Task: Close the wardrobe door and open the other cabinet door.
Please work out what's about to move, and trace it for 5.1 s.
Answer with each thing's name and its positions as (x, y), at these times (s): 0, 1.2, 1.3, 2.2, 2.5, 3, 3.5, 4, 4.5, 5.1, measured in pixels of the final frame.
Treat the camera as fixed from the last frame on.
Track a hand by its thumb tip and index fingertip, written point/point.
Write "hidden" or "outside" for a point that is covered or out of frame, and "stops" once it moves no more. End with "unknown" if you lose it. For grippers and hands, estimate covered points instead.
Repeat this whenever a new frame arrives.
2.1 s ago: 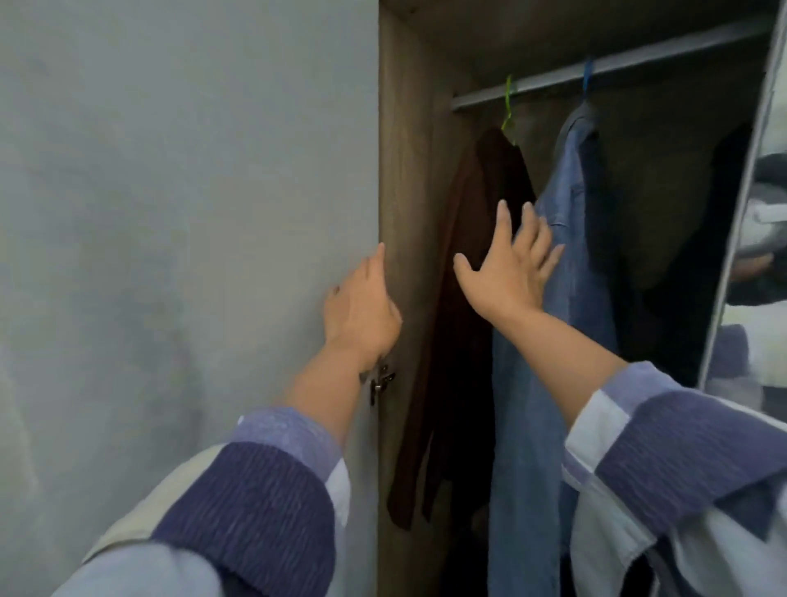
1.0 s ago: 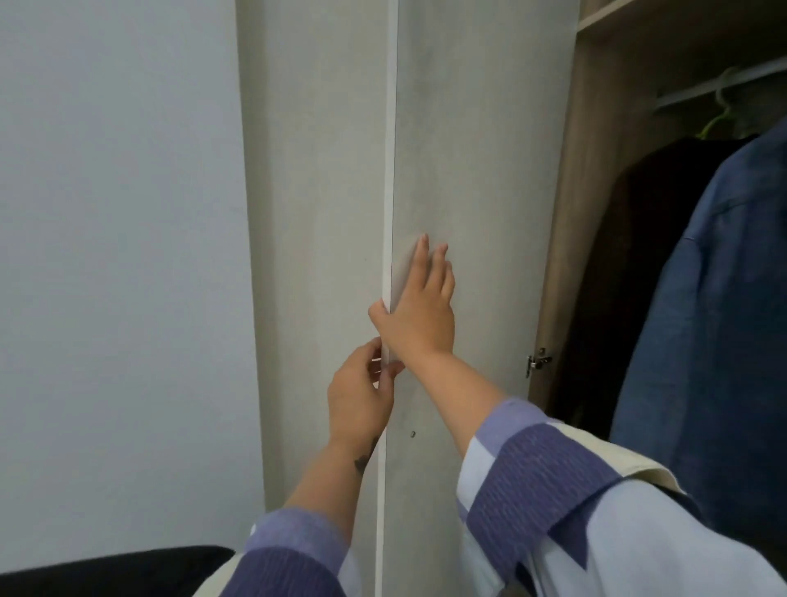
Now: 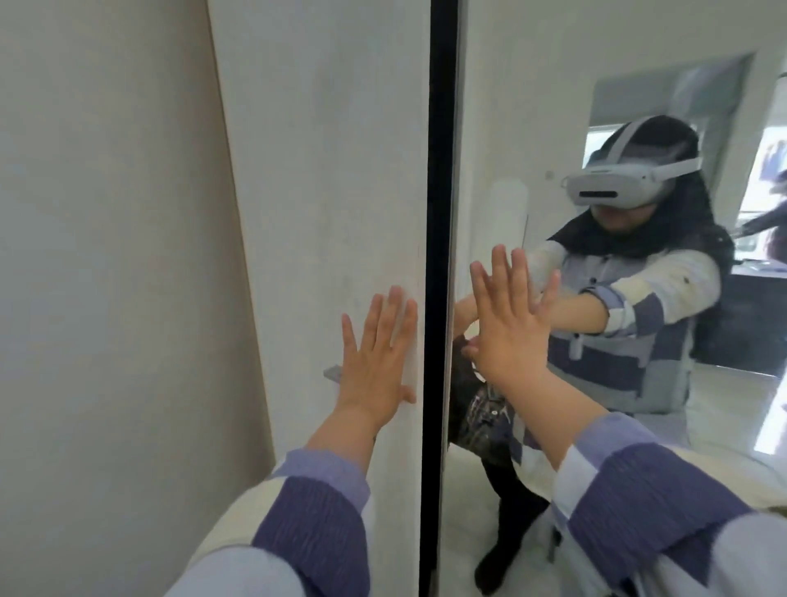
white wardrobe door with metal handle: (344, 295) outside stops
left hand: (418, 389)/(401, 298) (646, 416)/(649, 313) (731, 442)/(736, 319) outside outside unknown
right hand: (467, 328)/(485, 257) outside outside outside unknown

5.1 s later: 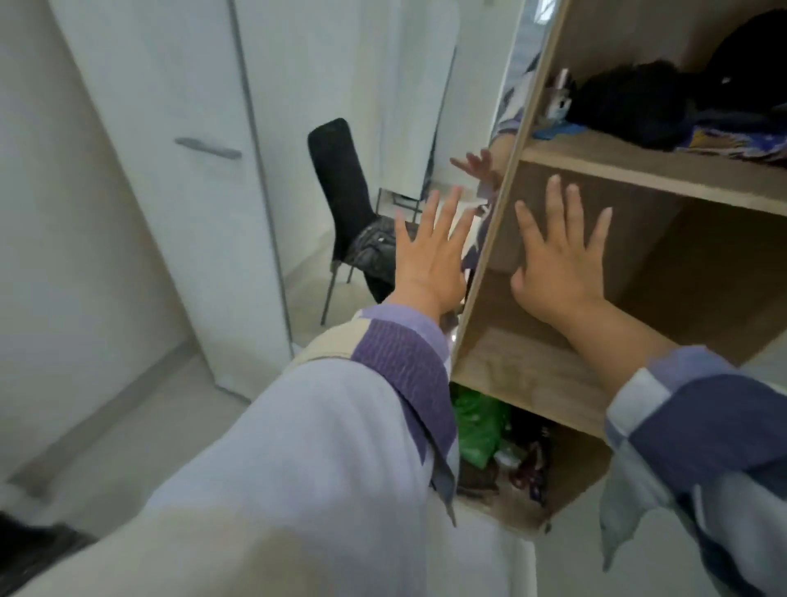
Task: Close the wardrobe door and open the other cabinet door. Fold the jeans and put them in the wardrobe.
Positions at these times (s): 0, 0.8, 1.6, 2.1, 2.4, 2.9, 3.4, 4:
left hand: (458, 264)/(471, 203) outside outside outside outside outside unknown
right hand: (519, 266)/(524, 197) outside outside outside (29, 593)/outside outside unknown

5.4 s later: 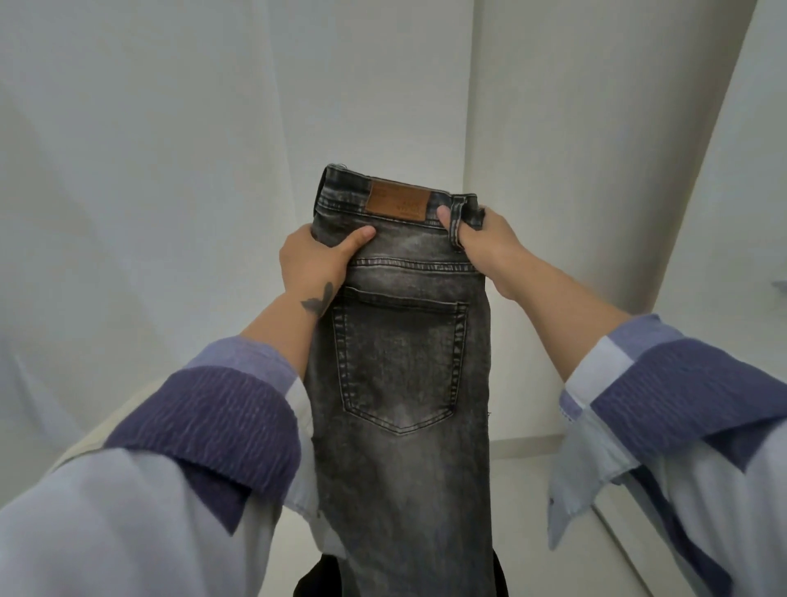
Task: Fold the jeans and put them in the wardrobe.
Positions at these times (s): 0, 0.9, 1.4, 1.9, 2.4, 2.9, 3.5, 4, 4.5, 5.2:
dark grey jeans: (400, 394) (393, 448) outside outside outside outside outside outside outside outside
left hand: (373, 222)/(352, 229) (369, 318)/(364, 313) (362, 502)/(357, 481) outside outside outside (394, 576)/(385, 511) (388, 534)/(390, 536) (383, 462)/(381, 459) (350, 510)/(352, 517)
right hand: (438, 205)/(441, 211) (420, 318)/(436, 321) (437, 499)/(454, 495) outside outside outside (423, 568)/(445, 514) (446, 544)/(451, 537) (464, 477)/(463, 466) (462, 527)/(457, 518)

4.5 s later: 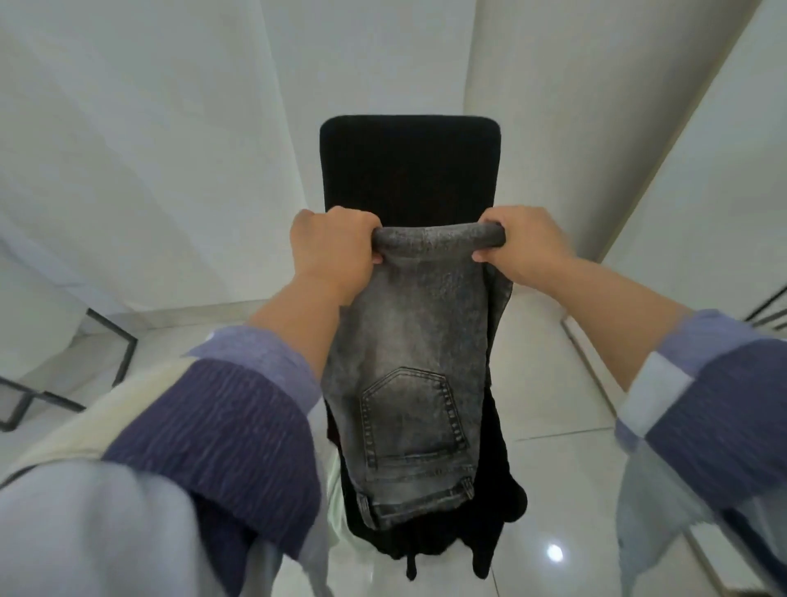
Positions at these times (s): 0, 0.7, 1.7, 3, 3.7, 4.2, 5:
dark grey jeans: (412, 363) (406, 382) (399, 198) (394, 379) (380, 387) (386, 395) outside
left hand: (385, 232)/(382, 233) (350, 269)/(353, 279) (359, 138)/(371, 147) (369, 352)/(370, 335) (369, 402)/(348, 375) (360, 397)/(338, 406) (693, 399)/(635, 389)
right hand: (472, 251)/(472, 241) (471, 287)/(466, 279) (482, 159)/(467, 157) (428, 358)/(442, 337) (424, 400)/(437, 377) (436, 394)/(455, 408) outside

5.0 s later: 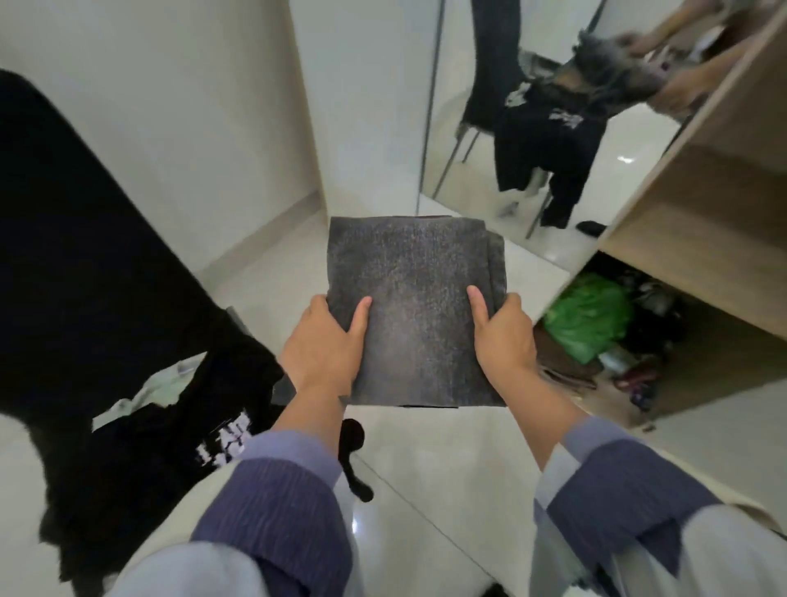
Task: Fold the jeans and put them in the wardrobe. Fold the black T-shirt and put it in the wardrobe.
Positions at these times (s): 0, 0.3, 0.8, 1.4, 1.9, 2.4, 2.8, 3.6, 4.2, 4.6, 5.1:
dark grey jeans: (416, 310) (696, 310) outside (762, 239) (769, 217) (770, 198) outside outside hidden hidden hidden
black T-shirt with "I AM TOO COOL" print: (172, 462) (172, 462) (172, 462) (172, 462) (172, 462) (172, 462) (172, 462) (172, 462) (172, 462) (188, 463) (201, 467)
left hand: (368, 297)/(336, 310) (590, 284)/(541, 293) (735, 237)/(690, 230) (733, 245)/(717, 206) (755, 227)/(743, 196) (767, 195)/(760, 168) (752, 216)/(745, 195) (634, 292)/(607, 255) (212, 423)/(175, 392) (124, 430)/(107, 400) (131, 426)/(130, 417)
right hand: (477, 285)/(495, 305) (708, 297)/(716, 323) outside (775, 263)/outside (782, 234)/outside outside (786, 229)/outside (657, 279)/(654, 262) (275, 382)/(273, 346) (191, 401)/(165, 372) (183, 400)/(169, 394)

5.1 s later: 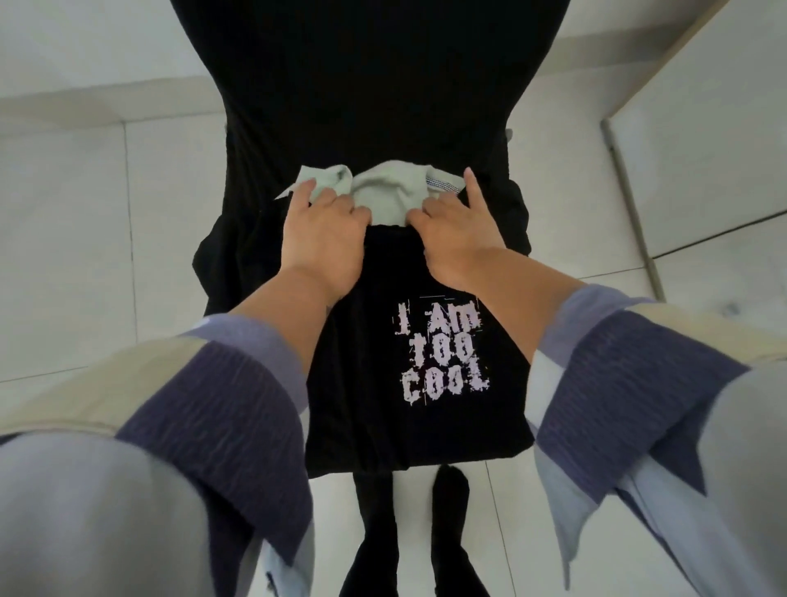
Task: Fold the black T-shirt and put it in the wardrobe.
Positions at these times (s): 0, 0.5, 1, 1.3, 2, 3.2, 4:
black T-shirt with "I AM TOO COOL" print: (393, 338) (417, 368) hidden hidden hidden hidden hidden
left hand: (358, 231)/(359, 214) (290, 185)/(329, 156) unknown
right hand: (426, 242)/(411, 217) (545, 233)/(519, 219) unknown

